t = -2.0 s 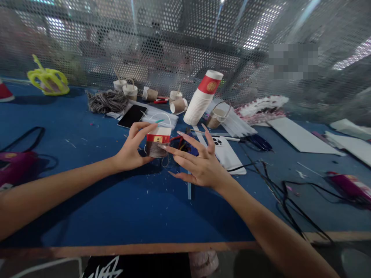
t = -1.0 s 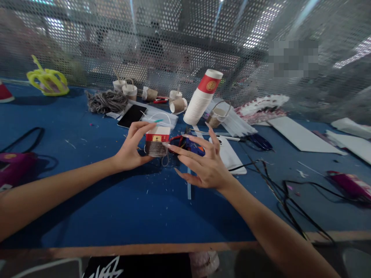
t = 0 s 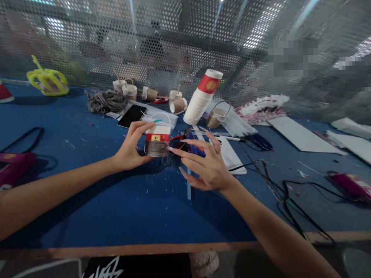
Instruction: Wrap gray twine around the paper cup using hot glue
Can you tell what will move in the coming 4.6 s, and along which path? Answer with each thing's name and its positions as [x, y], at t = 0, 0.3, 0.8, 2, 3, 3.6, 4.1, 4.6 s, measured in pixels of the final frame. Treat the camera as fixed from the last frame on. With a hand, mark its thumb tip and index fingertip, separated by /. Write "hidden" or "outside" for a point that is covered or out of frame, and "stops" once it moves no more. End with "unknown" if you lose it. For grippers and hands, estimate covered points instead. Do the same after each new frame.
left hand: [158, 152]/[156, 124] [158, 152]/[155, 123] [158, 153]/[154, 131] [157, 154]/[150, 136] [156, 154]/[152, 138] [157, 155]/[146, 137] stops
right hand: [184, 167]/[180, 167] [184, 163]/[180, 161] [181, 160]/[172, 144] [180, 159]/[171, 146] [176, 162]/[166, 147] [177, 162]/[167, 146] [176, 162]/[168, 146] [177, 163]/[173, 142]

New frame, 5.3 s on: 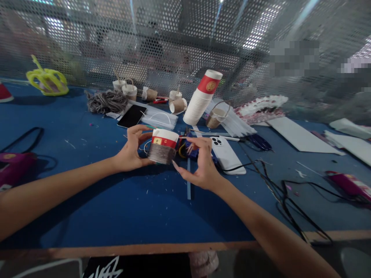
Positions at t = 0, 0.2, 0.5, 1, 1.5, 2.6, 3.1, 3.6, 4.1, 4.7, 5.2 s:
red and white paper cup wrapped with gray twine: [163, 147] [163, 148] [165, 154] [162, 145] [158, 142] [151, 132] [149, 130] [153, 133] [153, 136] [158, 140] [158, 141]
blue hot glue gun: [191, 148] [191, 148] [191, 148] [191, 148] [191, 148] [191, 148] [191, 148] [192, 147] [217, 134] [196, 149] [196, 149]
left hand: [159, 163]/[149, 132] [157, 164]/[150, 133] [158, 168]/[159, 135] [158, 156]/[157, 126] [157, 156]/[150, 125] [155, 148]/[138, 121] [154, 146]/[135, 118] [152, 147]/[144, 119] [153, 147]/[151, 121] [152, 149]/[159, 126] [152, 148]/[158, 126]
right hand: [177, 164]/[186, 138] [170, 171]/[185, 135] [169, 170]/[176, 134] [172, 167]/[175, 143] [178, 170]/[173, 164] [182, 162]/[178, 159] [206, 142]/[215, 128] [197, 157]/[198, 150] [198, 142]/[203, 148] [183, 158]/[190, 170] unknown

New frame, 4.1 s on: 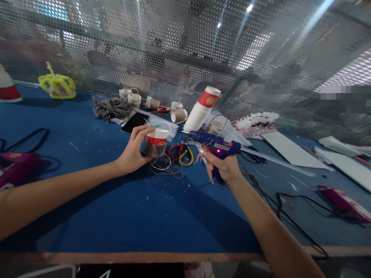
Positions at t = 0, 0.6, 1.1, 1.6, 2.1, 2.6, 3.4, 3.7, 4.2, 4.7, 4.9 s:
blue hot glue gun: [216, 144] [196, 158] [196, 158] [196, 158] [199, 157] [201, 156] [203, 155] [203, 154] [193, 155] [190, 150] [190, 150]
left hand: [154, 153]/[156, 129] [153, 155]/[162, 134] [153, 155]/[161, 134] [155, 157]/[162, 133] [154, 158]/[157, 133] [156, 158]/[154, 134] [158, 158]/[152, 132] [158, 158]/[151, 131] [154, 155]/[151, 129] [155, 153]/[154, 124] [157, 155]/[154, 126]
right hand: [198, 151]/[202, 157] [183, 166]/[190, 178] unknown

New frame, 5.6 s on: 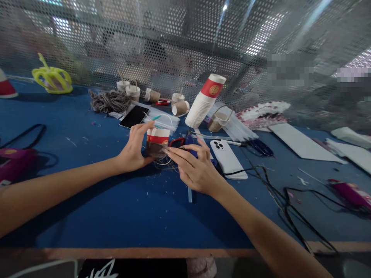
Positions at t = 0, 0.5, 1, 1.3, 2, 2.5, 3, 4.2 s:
red and white paper cup wrapped with gray twine: [157, 142] [157, 142] [157, 142] [157, 141] [157, 142] [158, 143] [163, 147] [162, 148]
left hand: [160, 152]/[155, 121] [160, 151]/[155, 121] [159, 151]/[154, 121] [158, 151]/[153, 120] [157, 152]/[154, 121] [158, 152]/[155, 122] [159, 157]/[159, 126] [157, 159]/[163, 130]
right hand: [181, 163]/[165, 151] [180, 161]/[164, 149] [181, 160]/[167, 145] [183, 159]/[169, 142] [182, 159]/[169, 143] [179, 161]/[169, 142] [176, 164]/[185, 132] [182, 170]/[171, 161]

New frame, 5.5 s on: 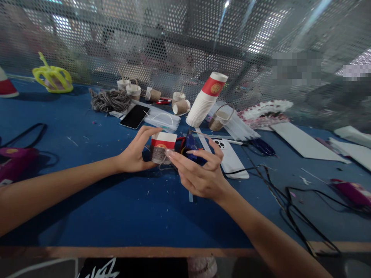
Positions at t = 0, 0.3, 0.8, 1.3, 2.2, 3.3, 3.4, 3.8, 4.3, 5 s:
right hand: [184, 166]/[166, 160] [185, 169]/[168, 168] [186, 165]/[171, 161] [190, 161]/[174, 154] [190, 160]/[176, 149] [186, 167]/[180, 157] [187, 166]/[181, 158] [187, 164]/[183, 156] [185, 167]/[178, 161] [182, 168]/[176, 161]

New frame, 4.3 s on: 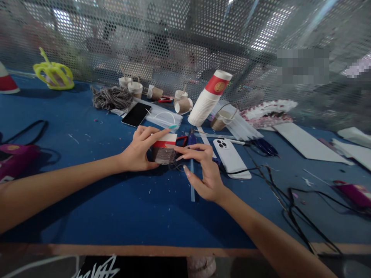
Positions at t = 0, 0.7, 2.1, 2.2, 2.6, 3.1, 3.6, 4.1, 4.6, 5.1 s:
left hand: [158, 158]/[170, 129] [159, 159]/[171, 131] [161, 158]/[166, 131] [161, 159]/[163, 130] [161, 159]/[161, 131] [161, 159]/[161, 131] [161, 159]/[161, 131] [162, 159]/[161, 131] stops
right hand: [188, 167]/[181, 161] [185, 167]/[179, 161] [194, 163]/[190, 158] [194, 163]/[189, 158] [198, 165]/[191, 160] [200, 165]/[193, 165] [198, 168]/[191, 167] [193, 170]/[187, 165] [187, 172]/[180, 165] [184, 175]/[174, 174]

